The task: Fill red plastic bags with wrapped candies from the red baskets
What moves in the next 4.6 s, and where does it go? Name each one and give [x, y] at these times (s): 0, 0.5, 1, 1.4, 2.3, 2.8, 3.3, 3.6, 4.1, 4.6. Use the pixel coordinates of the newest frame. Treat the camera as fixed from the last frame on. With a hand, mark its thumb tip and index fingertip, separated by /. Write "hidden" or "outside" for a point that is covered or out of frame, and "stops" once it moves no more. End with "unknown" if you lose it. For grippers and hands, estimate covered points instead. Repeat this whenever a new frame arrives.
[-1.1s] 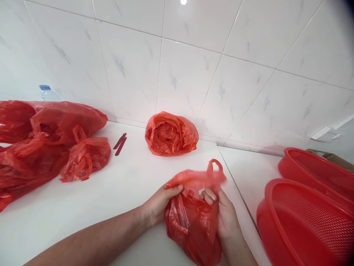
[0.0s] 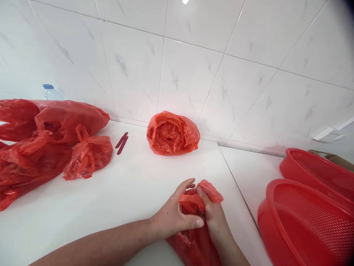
red plastic bag with candies: [195, 235] [192, 228] [192, 230] [192, 231] [193, 232] [197, 223] [211, 221] [212, 224] [194, 199] [144, 179]
left hand: [202, 219]/[195, 182] [187, 186]/[188, 191] [192, 198]/[195, 186] [190, 187]/[189, 189] [191, 190]/[196, 195] [183, 186]/[185, 191] [204, 236]/[206, 248] outside [205, 240]/[212, 222] [122, 181]/[137, 169]
right hand: [197, 185]/[193, 195] [215, 196]/[192, 184] [199, 194]/[190, 180] [203, 190]/[190, 182] [197, 195]/[194, 187] [218, 185]/[217, 181] [224, 184]/[219, 181] [220, 185]/[215, 183] [194, 192]/[193, 192] [195, 193]/[194, 192]

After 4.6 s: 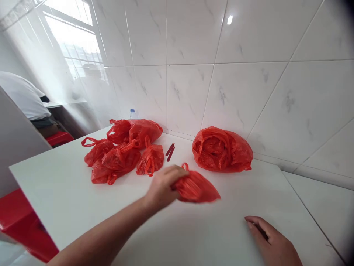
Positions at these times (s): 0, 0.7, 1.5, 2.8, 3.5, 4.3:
red plastic bag with candies: [194, 188] [139, 159] stops
red plastic bag: hidden hidden [220, 176] [246, 200] [267, 214] [257, 214]
left hand: [178, 184]/[190, 177] [173, 161]/[175, 152] [226, 184]/[230, 178] [243, 207]/[241, 192] [224, 200]/[225, 199] [224, 204]/[234, 211]
right hand: [248, 223]/[246, 222] [249, 222]/[244, 222] [251, 218]/[248, 202] [253, 219]/[253, 202] [353, 243]/[343, 241] [286, 226]/[271, 214]

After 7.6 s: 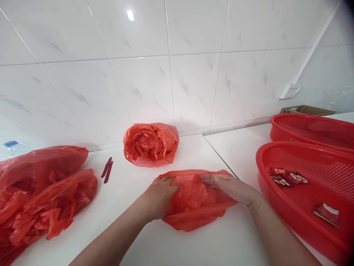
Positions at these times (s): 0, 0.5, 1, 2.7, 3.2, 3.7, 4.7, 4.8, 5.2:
red plastic bag: [194, 199] [193, 197] [185, 194] [192, 192] stops
bunch of dark red wrapped candies: [287, 177] [287, 177] [287, 177] hidden hidden [250, 157] [139, 199] stops
left hand: [166, 207]/[183, 190] [170, 193]/[175, 183] [168, 193]/[170, 180] [168, 192]/[170, 181] [168, 194]/[170, 180] [165, 196]/[169, 179] stops
right hand: [212, 175]/[201, 177] [221, 162]/[216, 162] [211, 164]/[208, 161] unknown

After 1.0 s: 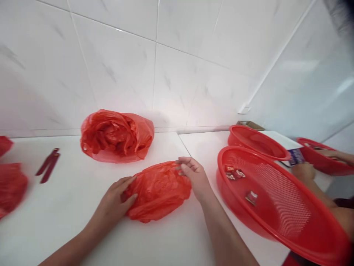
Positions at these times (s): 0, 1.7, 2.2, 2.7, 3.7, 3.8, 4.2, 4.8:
red plastic bag: [159, 191] [166, 188] stops
bunch of dark red wrapped candies: [234, 174] hidden hidden [221, 158] [108, 201] stops
bunch of red and orange wrapped candies: [252, 198] hidden hidden hidden hidden hidden hidden [206, 168]
left hand: [141, 190]/[144, 176] [140, 189]/[144, 177] [141, 191]/[145, 177] [138, 194]/[143, 175] stops

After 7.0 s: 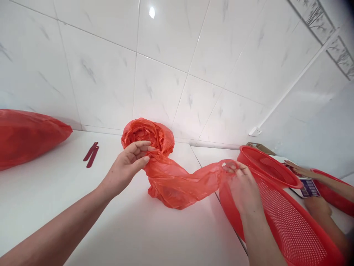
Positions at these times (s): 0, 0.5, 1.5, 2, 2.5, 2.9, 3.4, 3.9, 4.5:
red plastic bag: [180, 184] [180, 183] [174, 183] [168, 202] [168, 202] [171, 200] [169, 203] [167, 205] [167, 215]
left hand: [149, 155]/[151, 144] [155, 198]/[157, 172] [152, 175]/[155, 177] [162, 183]/[166, 184] [162, 185]/[166, 182] [162, 189]/[166, 184] [159, 191]/[162, 187] [158, 185]/[162, 185] [173, 196]/[167, 189]
right hand: [237, 168]/[234, 164] [201, 189]/[209, 177] [183, 189]/[179, 176] [168, 187]/[169, 194] [179, 190]/[174, 186] [194, 182]/[187, 173] [192, 182]/[194, 191] [179, 188]/[171, 200] [170, 193]/[169, 202]

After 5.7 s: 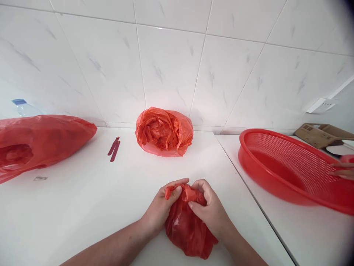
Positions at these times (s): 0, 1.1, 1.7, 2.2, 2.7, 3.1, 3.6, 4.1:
red plastic bag: [189, 223] [209, 211] [203, 235] [96, 218] outside outside outside hidden
left hand: [182, 186]/[189, 181] outside [200, 235]/[210, 207] [124, 204]/[128, 191] [59, 193]/[36, 180] [136, 177]/[145, 166] [161, 130]/[153, 113] [157, 134]/[161, 129]
right hand: [191, 200]/[191, 192] [216, 177]/[211, 175] [194, 190]/[192, 186] unknown

